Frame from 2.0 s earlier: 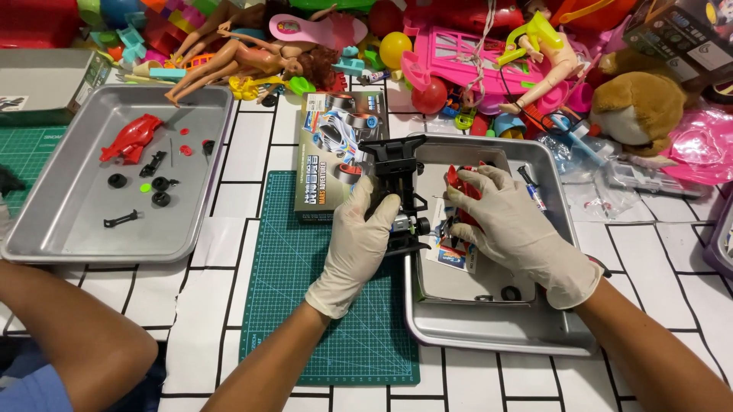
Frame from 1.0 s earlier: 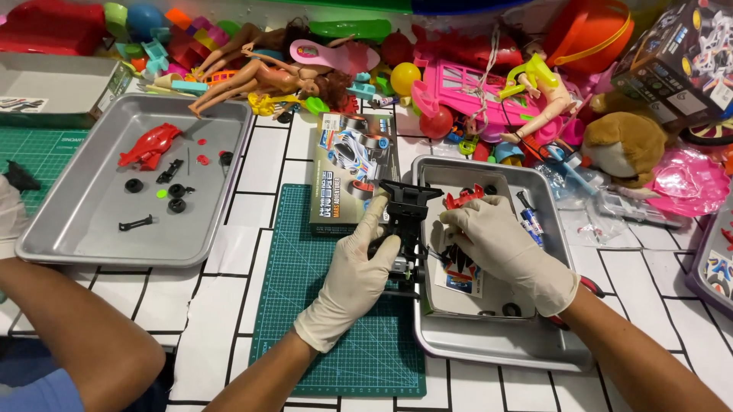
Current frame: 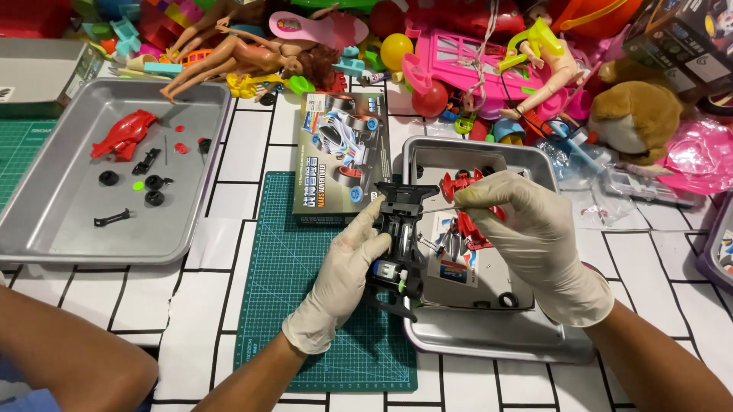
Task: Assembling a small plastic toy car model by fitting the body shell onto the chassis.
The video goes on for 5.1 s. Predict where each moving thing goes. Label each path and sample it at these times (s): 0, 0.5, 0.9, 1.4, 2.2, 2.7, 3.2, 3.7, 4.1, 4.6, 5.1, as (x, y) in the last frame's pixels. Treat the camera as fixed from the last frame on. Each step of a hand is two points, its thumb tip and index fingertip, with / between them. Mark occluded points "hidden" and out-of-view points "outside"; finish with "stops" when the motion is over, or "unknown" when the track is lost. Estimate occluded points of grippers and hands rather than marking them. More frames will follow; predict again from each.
black toy car chassis: (400, 244) (397, 244) (396, 242) (403, 242) (412, 245) (415, 248) (422, 249) (422, 251) (423, 251) (420, 249) (412, 245)
thin metal axle: (446, 208) (441, 204) (439, 205) (433, 211) (439, 222) (442, 226) (444, 225) (447, 226) (447, 225) (445, 223) hidden
left hand: (386, 237)/(383, 198) (384, 233)/(387, 192) (381, 232)/(383, 194) (390, 245)/(380, 199) (395, 249)/(386, 205) (399, 251)/(391, 207) (402, 257)/(393, 214) (403, 258)/(397, 217) (405, 259)/(397, 213) (401, 253)/(393, 212) (395, 248)/(387, 207)
right hand: (456, 207)/(457, 200) (459, 198)/(455, 195) (460, 197)/(457, 199) (453, 207)/(447, 211) (442, 220)/(441, 222) (445, 222)/(443, 225) (445, 216)/(445, 218) (449, 217)/(445, 220) (446, 219)/(447, 223) (445, 220)/(449, 221) (453, 208)/(446, 197)

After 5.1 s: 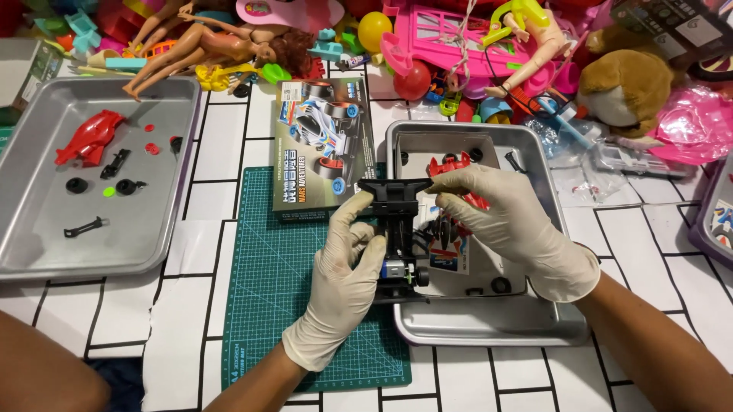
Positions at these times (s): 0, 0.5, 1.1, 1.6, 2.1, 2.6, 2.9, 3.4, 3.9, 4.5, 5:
red car body shell: (458, 185) (464, 180) (432, 232) stops
small black wheel hub: (475, 154) hidden hidden (473, 157) (466, 156) (430, 201) (431, 205) (431, 209) (431, 208) (428, 211) (425, 210)
right hand: (438, 196)/(430, 185) (450, 215)/(460, 183) (482, 177)/(471, 153) (479, 167)/(475, 161) (484, 161)/(476, 157) (433, 202)/(426, 186) (434, 207)/(431, 193) (435, 211)/(436, 198) (432, 207)/(439, 197) (429, 214)/(436, 202) (431, 212)/(437, 204)

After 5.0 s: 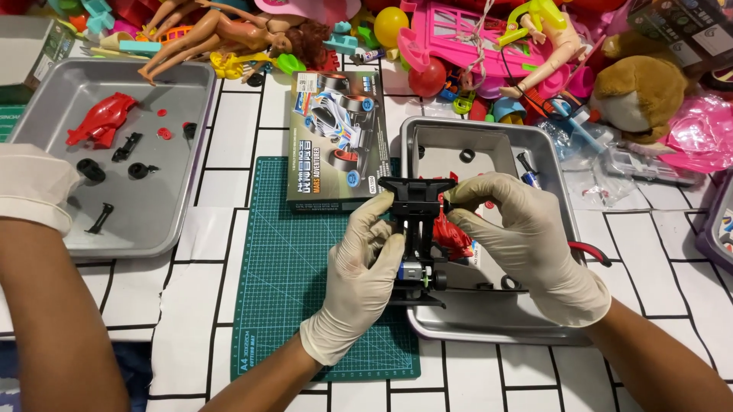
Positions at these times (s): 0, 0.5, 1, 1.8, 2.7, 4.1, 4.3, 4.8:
black toy car chassis: (417, 238) (417, 238) (409, 230) (382, 217) (358, 191) (378, 194) (383, 200) (383, 202)
small black wheel hub: (446, 206) (443, 205) (439, 197) (394, 169) hidden hidden hidden hidden
small black wheel hub: (420, 150) (420, 150) (420, 150) (424, 157) (442, 210) (442, 223) (431, 233) (426, 237)
left hand: (401, 238)/(390, 197) (398, 241)/(389, 206) (390, 230)/(379, 188) (380, 216)/(368, 183) (367, 210)/(343, 176) (389, 222)/(332, 149) stops
right hand: (450, 208)/(457, 200) (447, 207)/(451, 200) (447, 198)/(451, 184) (428, 165)/(429, 150) (442, 208)/(437, 201) (449, 224)/(430, 210) (439, 236)/(425, 220) (435, 240)/(425, 222)

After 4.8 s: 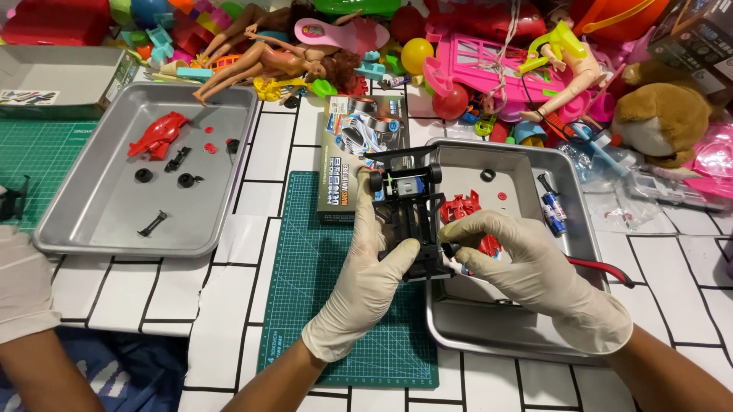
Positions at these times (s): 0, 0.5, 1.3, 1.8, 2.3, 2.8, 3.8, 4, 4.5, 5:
black toy car chassis: (410, 214) (410, 214) (412, 215) (411, 217) (410, 215) (402, 206) (396, 208) stops
small black wheel hub: (450, 248) (448, 250) (447, 251) (445, 256) (447, 252) (439, 241) (438, 242) (436, 241) hidden hidden
black rubber tire: (488, 175) (488, 175) (488, 175) (488, 175) (488, 175) (488, 175) (449, 229) (448, 238) (437, 241) (439, 245)
right hand: (458, 253)/(448, 235) (455, 255)/(446, 237) (452, 256)/(443, 238) (450, 262)/(443, 243) (449, 265)/(441, 233) (487, 212)/(493, 187) (457, 234)/(440, 220) (451, 248)/(438, 225) (445, 251)/(437, 228) (444, 255)/(442, 231)

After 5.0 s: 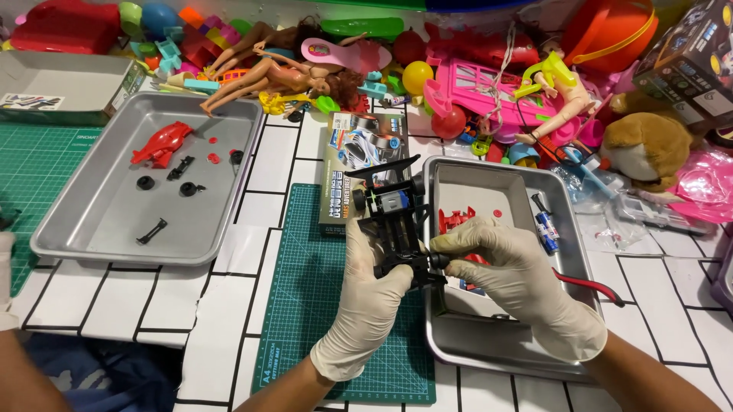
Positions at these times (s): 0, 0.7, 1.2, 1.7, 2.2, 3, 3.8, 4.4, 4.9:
black toy car chassis: (396, 223) (394, 222) (380, 217) (404, 229) (413, 240) (412, 245) (469, 243) (439, 252) (426, 251)
small black wheel hub: (379, 271) (382, 271) hidden hidden hidden hidden hidden (415, 215) (397, 221)
small black wheel hub: hidden hidden hidden hidden hidden hidden hidden (474, 224) (455, 224)
black rubber tire: (440, 260) (441, 252) hidden hidden hidden hidden (487, 194) hidden hidden
left hand: (408, 263)/(363, 195) (415, 255)/(366, 187) (395, 274)/(360, 195) (412, 248)/(400, 230) (426, 260)/(407, 237) (425, 263)/(414, 241) (379, 245)/(422, 214) (436, 280)/(412, 201) (429, 276)/(394, 205)
right hand: (443, 270)/(442, 246) (438, 269)/(442, 217) (390, 293)/(422, 204) (427, 306)/(450, 197) (437, 275)/(467, 198) (443, 283)/(456, 203) (497, 250)/(492, 185) (510, 248)/(503, 181) (532, 303)/(538, 312)

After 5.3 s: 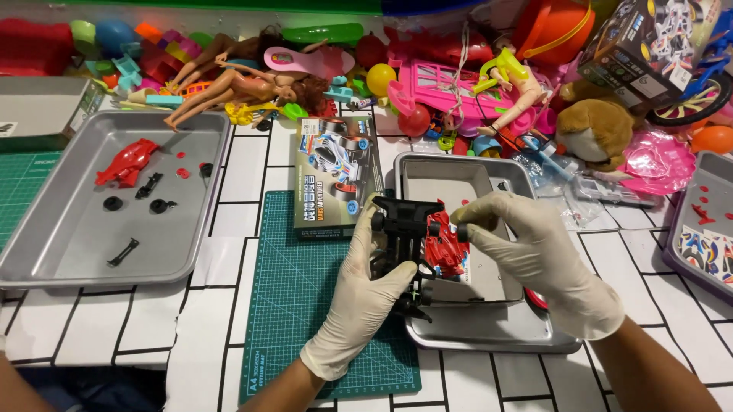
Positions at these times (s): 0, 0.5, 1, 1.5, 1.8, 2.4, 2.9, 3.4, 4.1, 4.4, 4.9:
black toy car chassis: (403, 252) (398, 250) (397, 247) (427, 239) (435, 238) (432, 243) (426, 235) (427, 243) (423, 251) (417, 250) (411, 239)
small black wheel hub: (377, 221) (369, 221) (367, 221) (392, 229) hidden hidden hidden hidden hidden hidden hidden
black rubber tire: (463, 232) (434, 228) (430, 220) (444, 202) (449, 203) (443, 208) (429, 198) (416, 212) hidden hidden hidden
left hand: (411, 264)/(375, 203) (399, 257)/(367, 198) (398, 257)/(359, 201) (412, 272)/(378, 209) (417, 266)/(417, 235) (426, 272)/(420, 236) (411, 258)/(411, 232) (433, 278)/(421, 233) (406, 254)/(415, 234) (403, 251)/(413, 235) (363, 230)/(372, 216)
right hand: (462, 231)/(462, 221) (440, 223)/(437, 215) (447, 217)/(440, 208) (446, 211)/(454, 187) (455, 210)/(454, 190) (451, 211)/(449, 196) (428, 235)/(433, 184) (412, 268)/(425, 195) (407, 279)/(414, 206) (404, 280)/(409, 204) (436, 259)/(423, 220)

